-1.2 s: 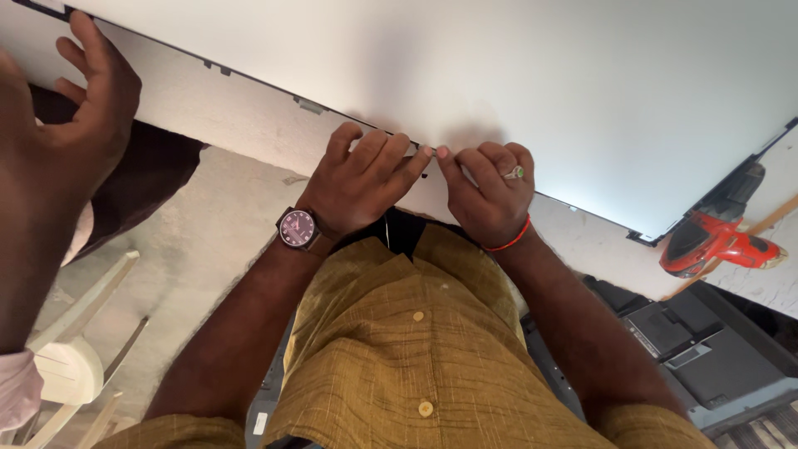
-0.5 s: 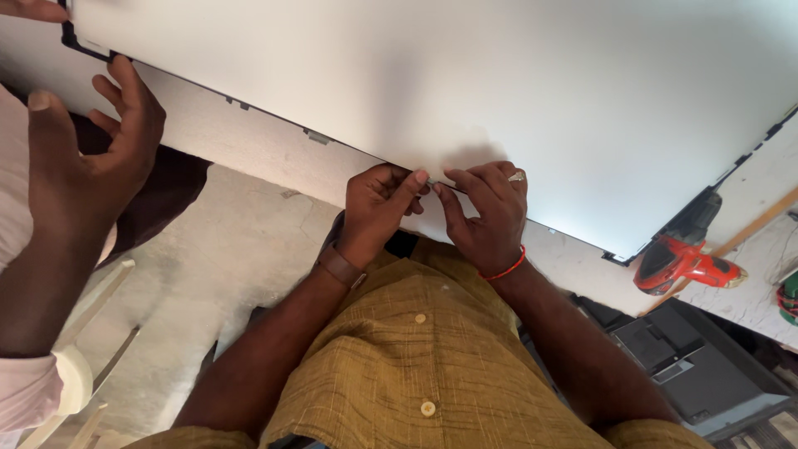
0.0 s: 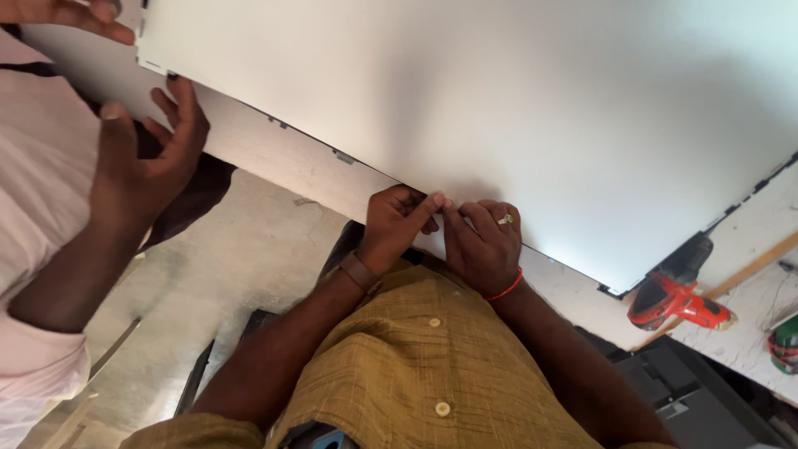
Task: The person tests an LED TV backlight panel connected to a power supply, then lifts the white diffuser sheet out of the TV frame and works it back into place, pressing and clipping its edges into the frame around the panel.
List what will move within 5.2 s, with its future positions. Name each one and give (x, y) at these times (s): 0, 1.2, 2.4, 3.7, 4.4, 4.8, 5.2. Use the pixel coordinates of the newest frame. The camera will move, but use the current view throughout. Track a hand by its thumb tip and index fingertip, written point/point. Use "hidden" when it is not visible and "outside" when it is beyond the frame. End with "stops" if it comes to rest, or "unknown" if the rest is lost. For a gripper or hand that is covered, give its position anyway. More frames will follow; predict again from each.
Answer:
white diffuser sheet: (480, 94) outside outside outside outside outside outside
left hand: (438, 198)/(437, 208) (225, 112)/(241, 79) (182, 70)/(225, 59) (243, 45)/(243, 45) (237, 50)/(231, 45) (254, 60)/(236, 46) (228, 53)/(220, 42)
right hand: (449, 214)/(447, 202) (203, 78)/(157, 16) (237, 71)/(175, 42) outside outside outside/(167, 19) outside/(150, 6)

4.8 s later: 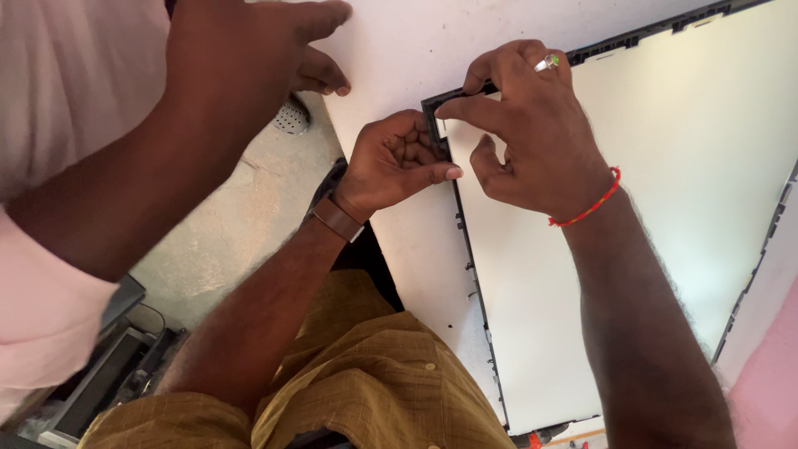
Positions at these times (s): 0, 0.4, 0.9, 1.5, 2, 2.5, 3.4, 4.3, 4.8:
white diffuser sheet: (667, 200) (671, 198) (664, 200) (657, 196) (640, 196) (633, 200) (656, 221) (646, 233) (617, 237)
left hand: (454, 173)/(444, 145) (448, 159)/(441, 137) (450, 128)/(447, 120) (453, 123)/(445, 128) (436, 137)/(441, 120) (448, 131)/(443, 123) (426, 124)/(408, 140) (409, 118)/(394, 145) (410, 109)/(388, 129)
right hand: (495, 143)/(447, 116) (501, 143)/(478, 133) (507, 155)/(500, 126) (490, 140)/(495, 117) (463, 122)/(468, 103) (461, 120)/(481, 83) (536, 120)/(582, 62) (554, 115)/(600, 56) (652, 72)/(717, 12)

